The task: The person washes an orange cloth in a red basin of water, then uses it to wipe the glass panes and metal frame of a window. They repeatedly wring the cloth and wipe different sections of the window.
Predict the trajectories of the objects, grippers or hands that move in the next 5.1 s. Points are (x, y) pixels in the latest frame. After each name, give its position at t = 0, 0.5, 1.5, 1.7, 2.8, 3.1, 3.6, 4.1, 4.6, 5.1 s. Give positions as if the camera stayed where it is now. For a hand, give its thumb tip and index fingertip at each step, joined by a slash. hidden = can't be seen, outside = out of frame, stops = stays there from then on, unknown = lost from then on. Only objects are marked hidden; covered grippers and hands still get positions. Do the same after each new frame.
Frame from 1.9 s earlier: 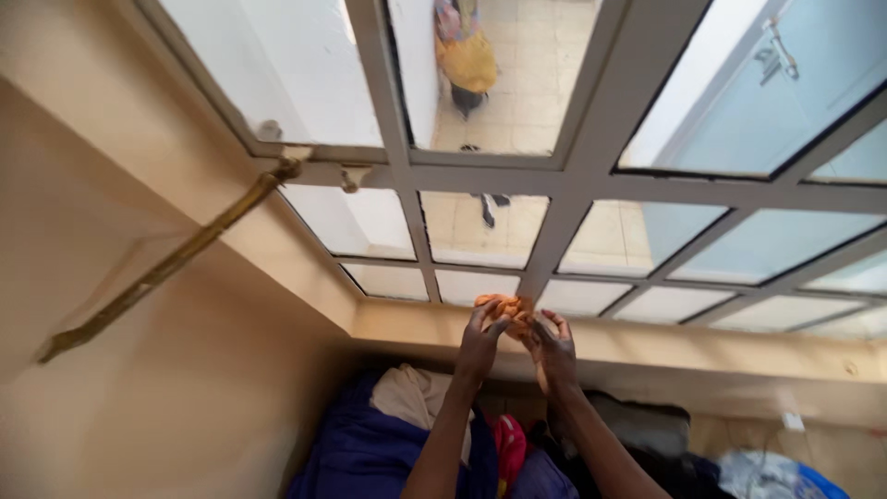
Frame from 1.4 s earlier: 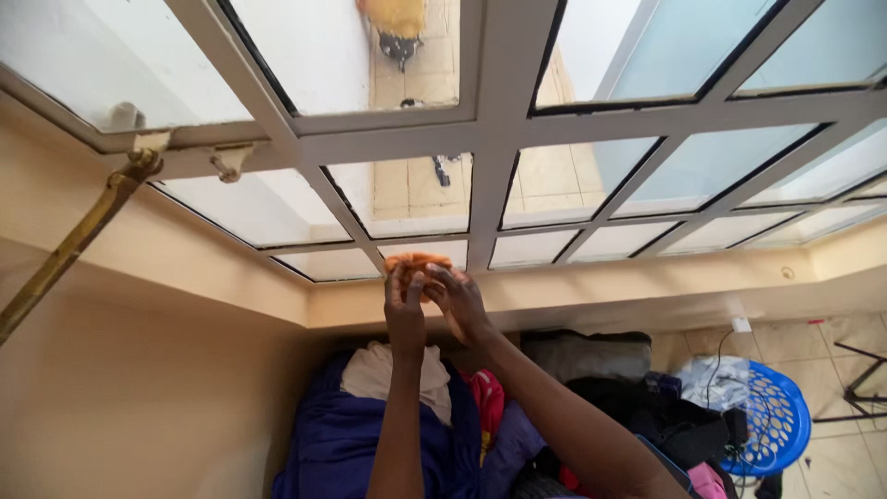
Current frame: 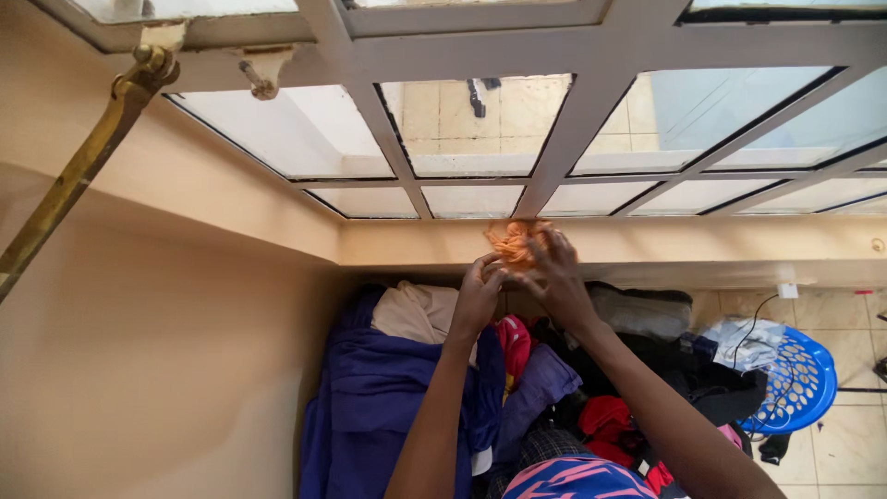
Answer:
orange cloth: (517, 243) (386, 243) (641, 245) (655, 242) (633, 191) (656, 199) (694, 205) (698, 216) (739, 188) (735, 144)
left hand: (505, 270)/(501, 254) (402, 299)/(396, 280) (511, 319)/(510, 307) (514, 334)/(514, 324) (631, 257)/(626, 225) (679, 242)/(686, 200) (690, 226)/(713, 187) (674, 221)/(701, 190) (673, 220)/(697, 187) (669, 233)/(687, 198)
right hand: (515, 277)/(524, 240) (368, 279)/(359, 243) (635, 270)/(639, 241) (650, 257)/(670, 230) (667, 194)/(648, 180) (696, 204)/(677, 189) (732, 198)/(712, 190) (741, 209)/(712, 196) (758, 218)/(763, 178) (704, 188)/(721, 147)

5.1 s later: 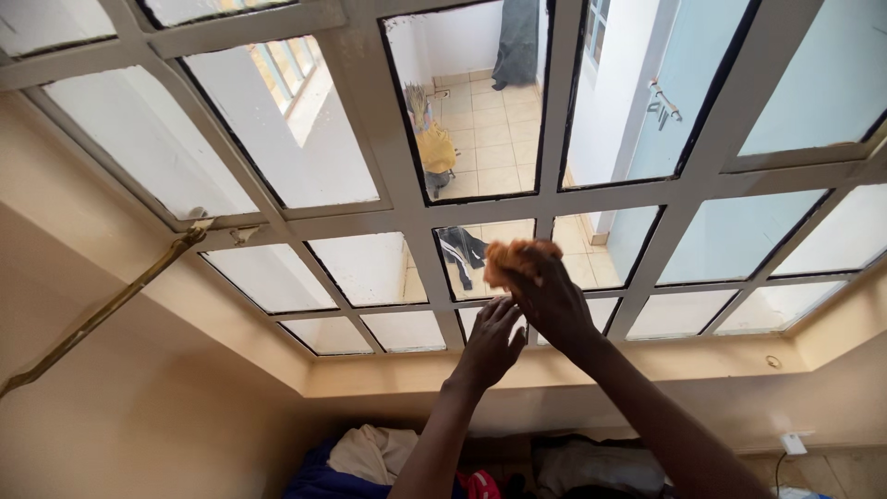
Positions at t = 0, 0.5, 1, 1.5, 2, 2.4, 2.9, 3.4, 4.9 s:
orange cloth: (518, 262) (498, 278) (484, 281) (583, 243) (592, 278) (491, 90) (421, 130) (510, 137) outside
left hand: (522, 332)/(525, 305) (494, 358)/(489, 326) (484, 376)/(478, 347) (487, 369)/(480, 334) (550, 358)/(549, 316) (561, 342)/(555, 295) (447, 276)/(431, 228) (471, 187)/(468, 140) (515, 5)/outside
right hand: (517, 292)/(504, 263) (501, 299)/(472, 279) (504, 301)/(475, 289) (558, 265)/(560, 237) (582, 287)/(589, 259) (489, 152)/(485, 107) (440, 156)/(399, 135) (503, 141)/(486, 85) outside

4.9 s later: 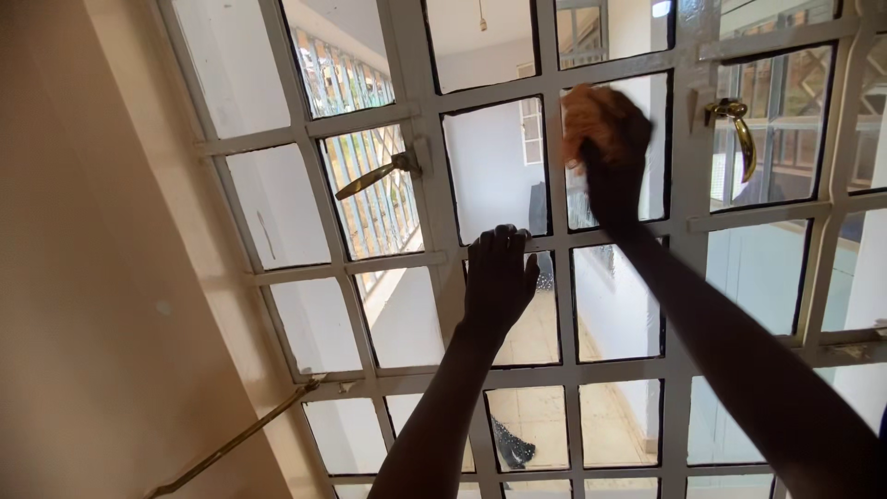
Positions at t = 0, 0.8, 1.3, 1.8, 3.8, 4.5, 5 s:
orange cloth: (590, 122) (497, 140) (490, 37) outside outside (549, 112) (588, 477)
left hand: (532, 258)/(522, 234) (529, 263)/(520, 238) (529, 264)/(523, 235) (529, 275)/(526, 235) (511, 141)/(510, 61) (513, 212)/(508, 142) outside
right hand: (576, 142)/(577, 124) (496, 166)/(484, 143) (486, 50)/outside outside outside (548, 151)/(529, 114) outside/(577, 475)

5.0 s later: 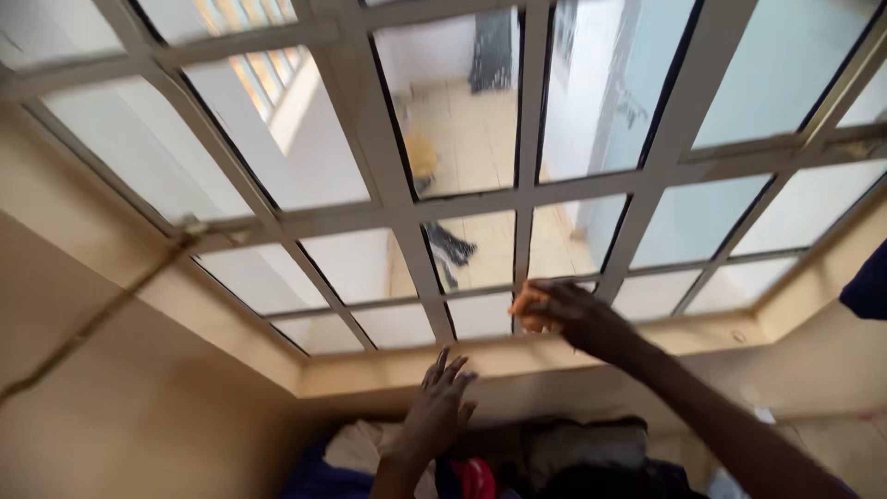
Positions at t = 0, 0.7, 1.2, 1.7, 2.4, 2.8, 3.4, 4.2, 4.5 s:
orange cloth: (535, 306) (559, 352) stops
left hand: (475, 406)/(474, 377) outside outside unknown
right hand: (547, 321)/(524, 303) (484, 494)/(471, 484) outside unknown

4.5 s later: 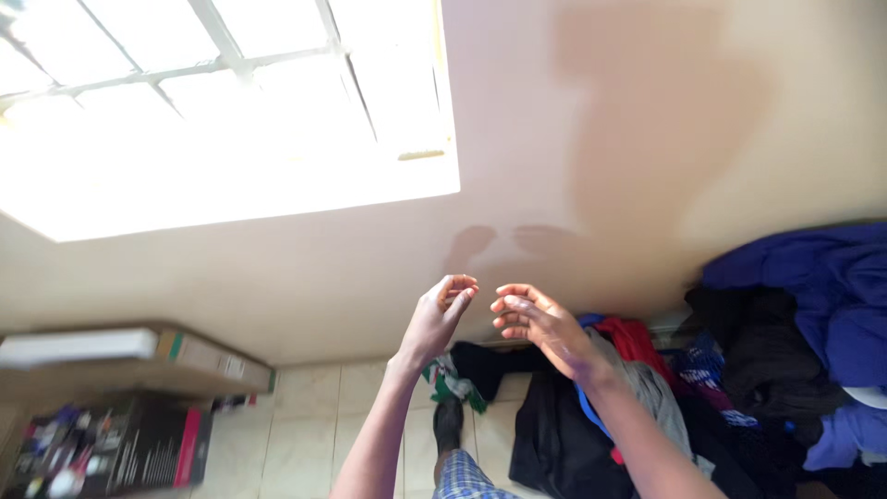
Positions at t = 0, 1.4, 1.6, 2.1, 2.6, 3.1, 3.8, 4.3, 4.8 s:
grey scrub brush: (420, 154) (466, 220) (553, 282) outside outside outside outside outside hidden
left hand: (471, 290)/(472, 283) (444, 234)/(447, 212) (530, 293)/(543, 267) outside outside outside outside outside outside
right hand: (515, 297)/(499, 293) (478, 224)/(475, 234) (571, 288)/(559, 303) outside outside outside outside outside unknown

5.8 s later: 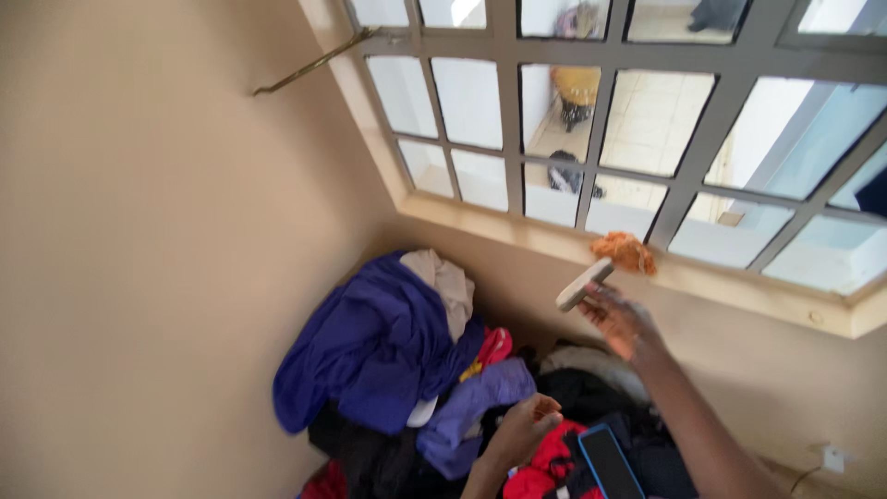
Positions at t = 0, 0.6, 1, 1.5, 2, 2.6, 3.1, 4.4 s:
grey scrub brush: (585, 284) (562, 206) (557, 210) (552, 226) (552, 237) hidden hidden hidden
pile of red and black clothes with a blue phone: (589, 444) (589, 444) (589, 444) (589, 444) (589, 444) (552, 474) (549, 472) outside
left hand: (556, 414)/(552, 405) (521, 209)/(511, 219) (519, 206)/(503, 218) (519, 213)/(503, 222) (512, 229)/(501, 238) (549, 444)/(543, 432) (501, 474)/(503, 473) outside
right hand: (592, 286)/(587, 280) (565, 204)/(570, 209) (569, 201)/(569, 205) (562, 224)/(556, 233) (662, 334)/(640, 339) outside outside outside

